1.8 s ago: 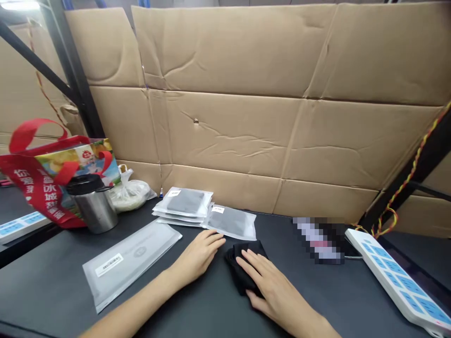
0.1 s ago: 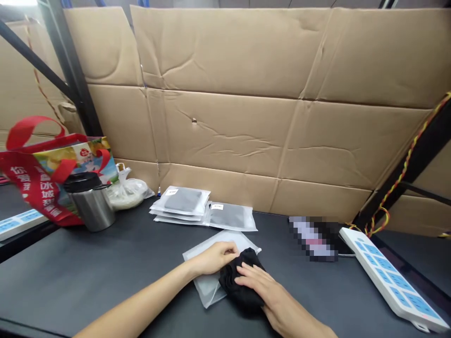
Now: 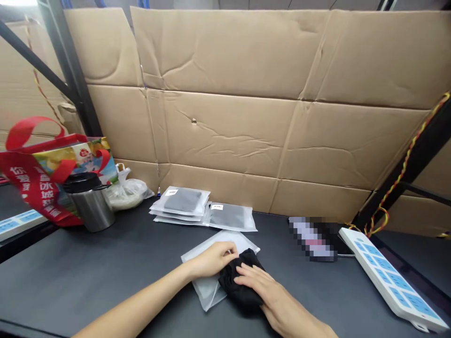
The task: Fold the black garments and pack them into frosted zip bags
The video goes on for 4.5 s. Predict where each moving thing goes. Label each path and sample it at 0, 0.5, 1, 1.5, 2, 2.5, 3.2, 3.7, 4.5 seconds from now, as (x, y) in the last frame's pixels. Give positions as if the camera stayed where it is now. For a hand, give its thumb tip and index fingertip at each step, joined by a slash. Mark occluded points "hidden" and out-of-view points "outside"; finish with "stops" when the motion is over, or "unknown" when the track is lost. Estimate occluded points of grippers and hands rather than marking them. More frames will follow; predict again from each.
black garment: (241, 280) (240, 270) (239, 262) (238, 254) (234, 251) (230, 257) (232, 255) (232, 250) (230, 206)
frosted zip bag: (214, 264) (225, 260) (227, 257) (230, 256) (229, 254) (229, 259) (230, 256) (228, 254) (229, 207)
left hand: (239, 254)/(237, 262) (250, 257)/(250, 267) (252, 252)/(255, 259) (249, 287)/(257, 257) (255, 281)/(259, 254) (268, 275)/(270, 265) (196, 280)/(200, 280) (220, 273)/(233, 250) (215, 258)/(218, 239)
right hand: (272, 306)/(237, 281) (236, 276)/(219, 260) (225, 277)/(221, 252) (273, 270)/(262, 267) (272, 269)/(264, 269) (275, 269)/(269, 257) (274, 273)/(259, 266) (255, 274)/(233, 257) (243, 220)/(230, 208)

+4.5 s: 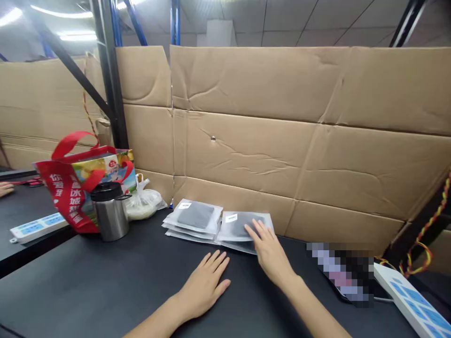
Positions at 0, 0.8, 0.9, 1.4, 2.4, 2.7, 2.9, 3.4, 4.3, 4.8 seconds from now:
left hand: (230, 284)/(232, 262) (215, 278)/(218, 258) stops
right hand: (261, 243)/(247, 228) (295, 287)/(292, 270) stops

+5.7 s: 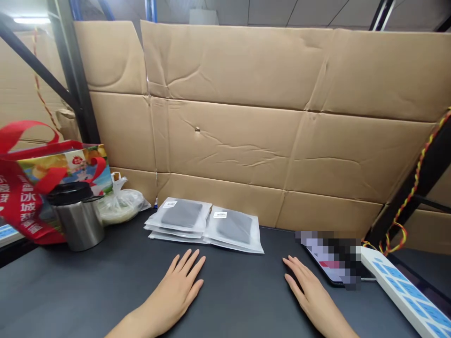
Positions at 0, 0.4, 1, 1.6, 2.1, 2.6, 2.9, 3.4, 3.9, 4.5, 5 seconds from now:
black garment: (235, 227) (235, 227) (235, 227) (235, 227) (235, 227) (235, 227) (235, 227) (234, 225) (250, 259) (246, 270) (242, 270)
frosted zip bag: (234, 228) (234, 228) (234, 228) (234, 228) (234, 228) (234, 228) (234, 228) (233, 226) (251, 260) (247, 273) (242, 272)
left hand: (199, 281)/(208, 258) (196, 280)/(207, 256) (196, 283)/(207, 258) (196, 282)/(206, 257) (195, 283)/(206, 259) (170, 232)/(188, 234) (179, 241)/(192, 242) (192, 280)/(206, 262) (205, 283)/(214, 255) (207, 295)/(214, 295) (202, 290)/(213, 289)
right hand: (287, 277)/(283, 261) (285, 278)/(283, 261) (287, 278)/(283, 260) (286, 277)/(282, 260) (286, 276)/(283, 261) (321, 252)/(288, 249) (312, 252)/(288, 250) (224, 242)/(219, 233) (241, 274)/(227, 266) (218, 299)/(212, 299) (276, 304)/(258, 295)

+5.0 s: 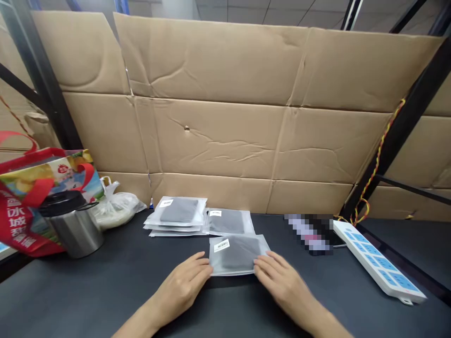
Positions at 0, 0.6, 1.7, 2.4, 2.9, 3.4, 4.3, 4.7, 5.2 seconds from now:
black garment: (240, 254) (242, 255) (241, 276) (247, 296) (252, 288) (243, 283) (234, 268) (230, 269) (233, 295)
frosted zip bag: (240, 255) (242, 256) (243, 253) (167, 265) (103, 275) stops
left hand: (206, 274)/(216, 272) (209, 271)/(217, 269) (203, 273)/(231, 249) unknown
right hand: (269, 275)/(254, 271) (264, 284)/(252, 275) (254, 291)/(239, 281) (246, 324)/(249, 311) (276, 260)/(274, 253) (271, 277)/(267, 267) (282, 259)/(283, 258) (277, 262)/(275, 262) (271, 260)/(265, 250)

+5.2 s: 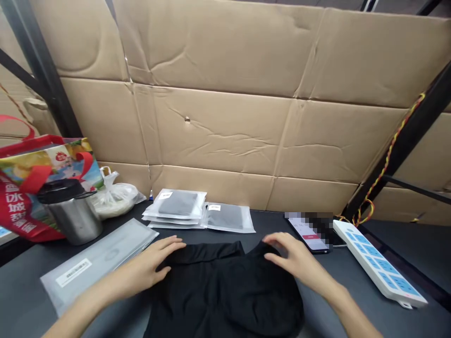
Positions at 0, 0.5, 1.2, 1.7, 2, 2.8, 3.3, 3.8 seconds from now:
black garment: (225, 293) (223, 283) (218, 292) stops
frosted zip bag: (228, 218) (228, 218) (224, 216) (219, 234) (221, 243) (230, 242) (224, 239) (222, 243)
black garment: (228, 218) (228, 218) (223, 217) (220, 234) (222, 243) (228, 240) (224, 240) (224, 246)
left hand: (169, 270)/(185, 251) (189, 245)/(195, 228) (201, 271)/(209, 244) (199, 259)/(200, 230) (199, 260)/(210, 248) (198, 265)/(206, 265) (195, 252)/(193, 257) (197, 254)/(197, 258)
right hand: (268, 257)/(262, 247) (248, 239)/(243, 238) (245, 227)/(231, 218) (251, 244)/(235, 233) (245, 260)/(231, 245) (209, 264)/(206, 269) (259, 248)/(254, 242) (244, 259)/(239, 259)

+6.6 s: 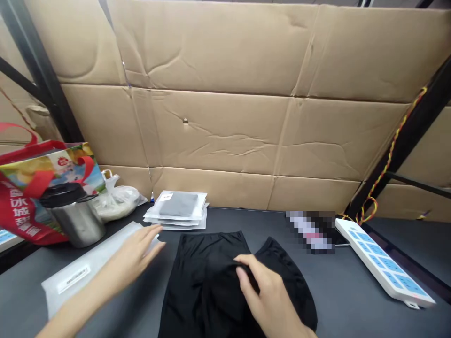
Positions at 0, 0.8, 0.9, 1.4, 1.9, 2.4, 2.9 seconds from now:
black garment: (229, 280) (233, 267) (229, 271) (226, 274) (229, 294) (230, 286) (226, 286)
left hand: (162, 250)/(165, 238) (197, 243)/(196, 242) (190, 249)/(193, 245) (176, 276)/(185, 276) (179, 255)/(191, 247) (187, 248)/(192, 238) (198, 247)/(206, 231)
right hand: (243, 271)/(235, 264) (282, 242)/(281, 250) (285, 247)/(285, 253) (294, 258)/(289, 258) (253, 262)/(248, 257) (270, 253)/(271, 254) (259, 243)/(252, 243)

